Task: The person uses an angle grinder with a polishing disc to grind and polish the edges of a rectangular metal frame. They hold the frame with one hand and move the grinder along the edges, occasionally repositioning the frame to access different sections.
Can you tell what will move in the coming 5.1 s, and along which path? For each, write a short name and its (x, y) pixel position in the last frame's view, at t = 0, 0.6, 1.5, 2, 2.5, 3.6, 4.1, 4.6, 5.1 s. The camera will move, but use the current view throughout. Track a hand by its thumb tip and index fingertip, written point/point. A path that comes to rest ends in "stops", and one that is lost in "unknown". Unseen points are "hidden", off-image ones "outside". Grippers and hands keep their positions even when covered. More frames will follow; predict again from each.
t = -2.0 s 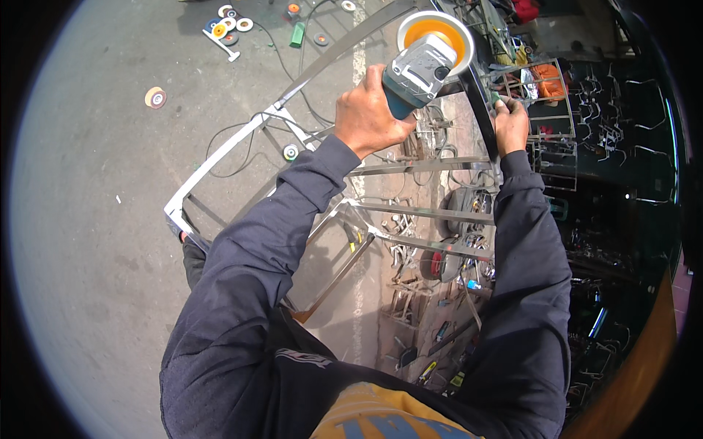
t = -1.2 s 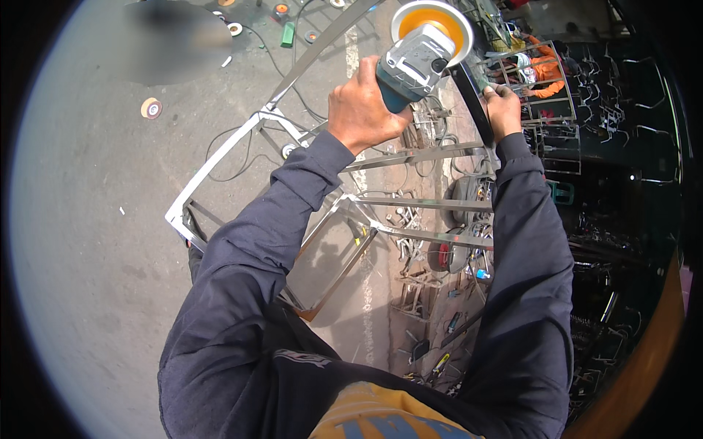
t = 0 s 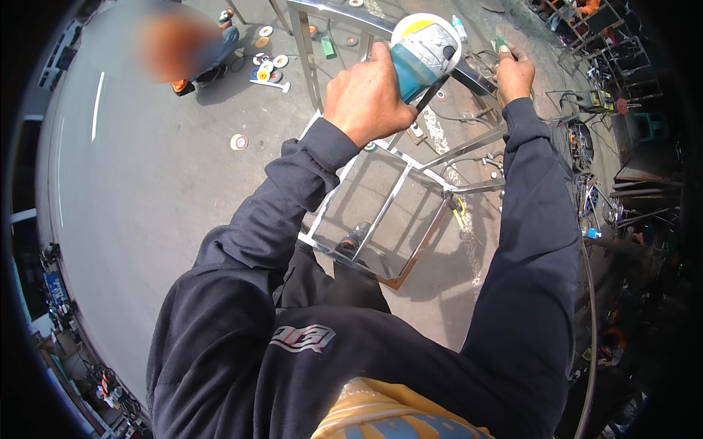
teal angle grinder with polishing disc: (417, 61) (276, 21) (312, 39) (445, 93) (354, 38) (423, 70) (314, 44) (259, 162) (266, 171)
welded steel tube frame: (409, 159) (386, 148) (402, 141) (432, 160) (406, 139) (429, 159) (402, 142) (341, 130) (359, 133)
small green polishing compound piece: (500, 45) (483, 40) (499, 56) hidden hidden hidden (514, 47) (369, 11) (432, 40)
left hand: (399, 105)/(370, 63) (294, 48)/(258, 35) (346, 45)/(305, 37) (442, 119)/(410, 86) (375, 56)/(333, 40) (427, 98)/(389, 71) (335, 47)/(297, 44) (280, 160)/(261, 157) (289, 175)/(269, 172)
right hand: (497, 45)/(498, 44) (482, 41)/(485, 39) (491, 55)/(490, 59) (499, 55)/(491, 57) (509, 63)/(501, 67) (509, 60)/(503, 63) (515, 50)/(513, 47) (380, 14)/(372, 7) (440, 49)/(438, 47)

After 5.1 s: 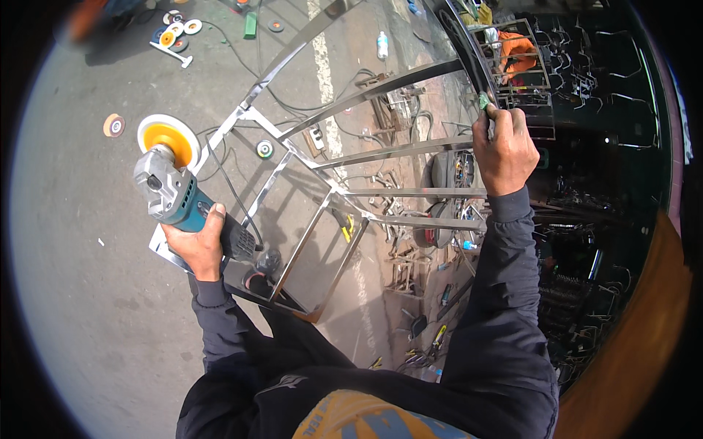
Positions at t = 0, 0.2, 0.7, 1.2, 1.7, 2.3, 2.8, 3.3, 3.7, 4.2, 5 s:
teal angle grinder with polishing disc: (176, 193) (189, 196) (213, 202) (233, 191) (365, 37) (442, 107) (399, 60) (369, 39) (417, 74) (400, 54) (447, 105)
welded steel tube frame: (338, 162) (345, 166) (339, 168) (336, 166) (369, 160) (374, 188) (364, 158) (359, 159) (367, 158) (361, 157) (372, 192)
small green polishing compound piece: (484, 102) (488, 105) (466, 44) (534, 76) (490, 101) hidden hidden hidden hidden hidden hidden
left hand: (215, 204)/(178, 194) (230, 208)/(192, 196) (251, 222)/(208, 200) (271, 217)/(229, 186) (382, 79)/(348, 37) (426, 136)/(412, 91) (404, 98)/(373, 55) (391, 72)/(354, 37) (403, 104)/(375, 60) (398, 92)/(367, 51) (421, 138)/(407, 95)
right hand: (485, 114)/(491, 114) (486, 116)/(492, 117) (464, 60)/(473, 62) (526, 80)/(526, 74) (487, 102)/(482, 104) (485, 107)/(477, 112) (484, 104)/(474, 110) (486, 102)/(474, 106) (485, 105)/(477, 112) (481, 106)/(477, 116) (492, 102)/(478, 107)

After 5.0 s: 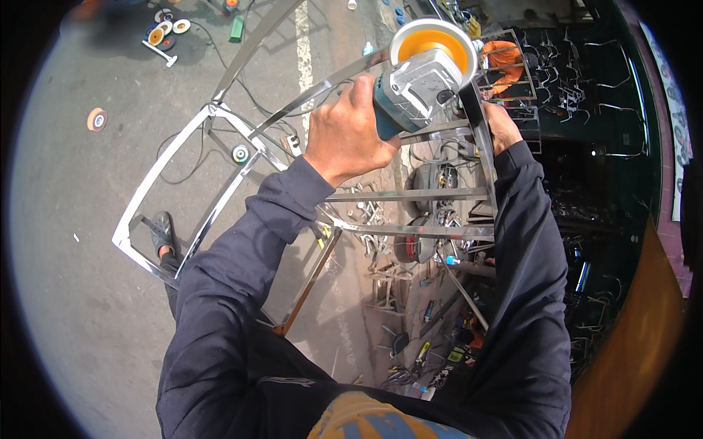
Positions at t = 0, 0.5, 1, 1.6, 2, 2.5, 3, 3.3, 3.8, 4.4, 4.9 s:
teal angle grinder with polishing disc: (417, 90) (358, 18) (391, 49) outside (212, 57) (190, 134) (292, 38) (305, 6) (393, 109) (407, 111) outside
welded steel tube frame: (343, 195) (330, 157) (333, 159) (325, 159) (325, 164) (318, 156) (331, 157) (329, 158) (348, 203) (346, 201) (321, 160)
small green polishing compound piece: hidden hidden hidden hidden hidden hidden (481, 98) (481, 120) hidden hidden (478, 127)
left hand: (391, 128)/(372, 79) (369, 53)/(333, 7) (376, 92)/(348, 41) (347, 10)/outside (246, 68)/(218, 45) (227, 160)/(192, 129) (304, 80)/(275, 35) (321, 52)/(293, 6) (394, 139)/(384, 95) (402, 139)/(391, 95) (358, 26)/outside
right hand: (473, 99)/(458, 105) (462, 100)/(455, 107) (468, 99)/(462, 105) (470, 102)/(466, 111) (483, 109)/(482, 115) (489, 86)/(493, 81) (484, 96)/(478, 96) (482, 119)/(479, 114) (470, 106)/(465, 105) (469, 115)/(459, 115) (476, 126)/(475, 125)

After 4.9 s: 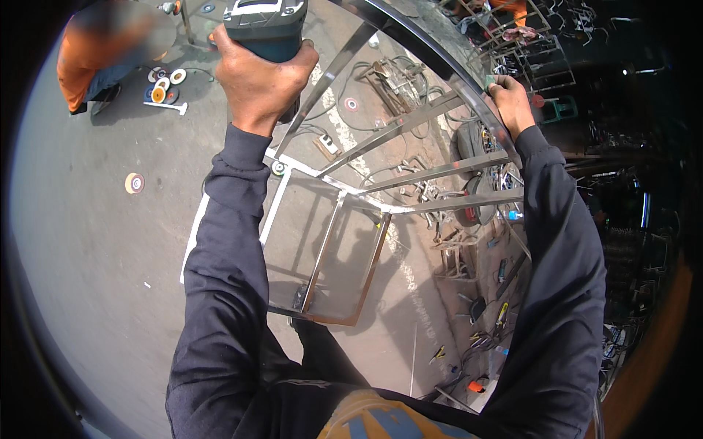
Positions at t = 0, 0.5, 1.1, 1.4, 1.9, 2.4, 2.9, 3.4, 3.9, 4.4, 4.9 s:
teal angle grinder with polishing disc: (266, 24) (313, 54) (393, 88) (275, 25) (235, 71) (266, 49) (271, 47) (269, 38) (267, 43) (261, 64) (260, 43)
welded steel tube frame: (346, 159) (345, 161) (364, 188) (345, 162) stops
small green polishing compound piece: (490, 81) (484, 82) (486, 78) (494, 84) (506, 96) stops
left hand: (309, 42)/(254, 19) (344, 83)/(296, 47) (397, 126)/(357, 87) (309, 55)/(252, 37) (271, 90)/(230, 81) (288, 80)/(242, 55) (291, 86)/(244, 59) (291, 78)/(240, 52) (285, 81)/(237, 58) (283, 97)/(239, 75) (282, 85)/(235, 60)
right hand: (488, 82)/(487, 80) (484, 85)/(483, 81) (478, 84)/(468, 82) (487, 89)/(481, 88) (505, 98)/(502, 96) stops

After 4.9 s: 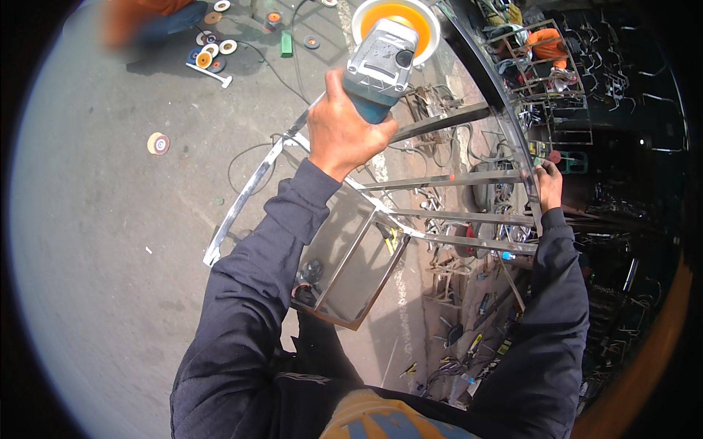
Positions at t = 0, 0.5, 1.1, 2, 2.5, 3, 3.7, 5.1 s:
teal angle grinder with polishing disc: (379, 68) (383, 69) (398, 76) (361, 79) (256, 200) (222, 204) (234, 203) (228, 212)
welded steel tube frame: (389, 184) (390, 185) (397, 181) (388, 181) (364, 191) (343, 180) (350, 176) (361, 181)
small green polishing compound piece: (538, 162) (538, 163) (535, 152) (538, 149) (463, 39) (459, 28) (448, 39) (470, 50)
left hand: (387, 116)/(349, 73) (389, 116)/(351, 73) (401, 118)/(363, 85) (378, 121)/(336, 96) (282, 227)/(252, 201) (247, 235)/(218, 206) (259, 235)/(231, 204) (256, 245)/(226, 212)
right hand: (537, 164)/(536, 161) (536, 164)/(535, 160) (533, 155)/(530, 150) (535, 151)/(532, 146) (475, 55)/(483, 42) (460, 45)/(475, 43) (441, 47)/(461, 52) (465, 61)/(483, 66)

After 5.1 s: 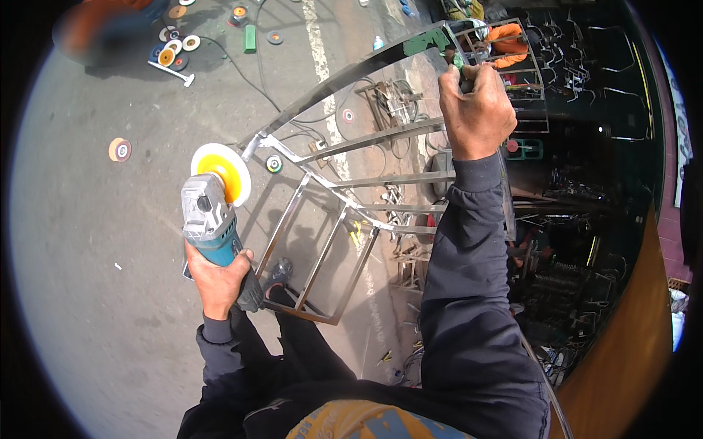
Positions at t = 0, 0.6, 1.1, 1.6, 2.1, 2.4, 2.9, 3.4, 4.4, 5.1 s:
teal angle grinder with polishing disc: (211, 222) (221, 225) (225, 227) (243, 184) (337, 60) (342, 54) (387, 82) (358, 57) (422, 85) (445, 137)
welded steel tube frame: (349, 183) (348, 189) (347, 184) (360, 182) (369, 182) (373, 181) (374, 183) (371, 181) (366, 177) (371, 194)
small green polishing compound piece: (457, 63) (447, 51) (462, 51) (521, 133) (510, 139) (506, 136) (499, 137) (497, 137) hidden hidden
left hand: (243, 254)/(208, 222) (250, 261)/(217, 228) (254, 263)/(221, 226) (272, 224)/(237, 182) (365, 92)/(324, 55) (376, 83)/(333, 46) (399, 122)/(364, 85) (382, 90)/(336, 54) (423, 120)/(395, 83) (426, 163)/(416, 130)
right hand: (451, 72)/(468, 78) (440, 51)/(458, 56) (464, 52)/(468, 50) (521, 134)/(516, 136) (510, 142)/(505, 142) (507, 139)/(503, 139) (501, 141)/(497, 143) (501, 142)/(496, 142) (493, 142)/(489, 145) (495, 140)/(490, 143)

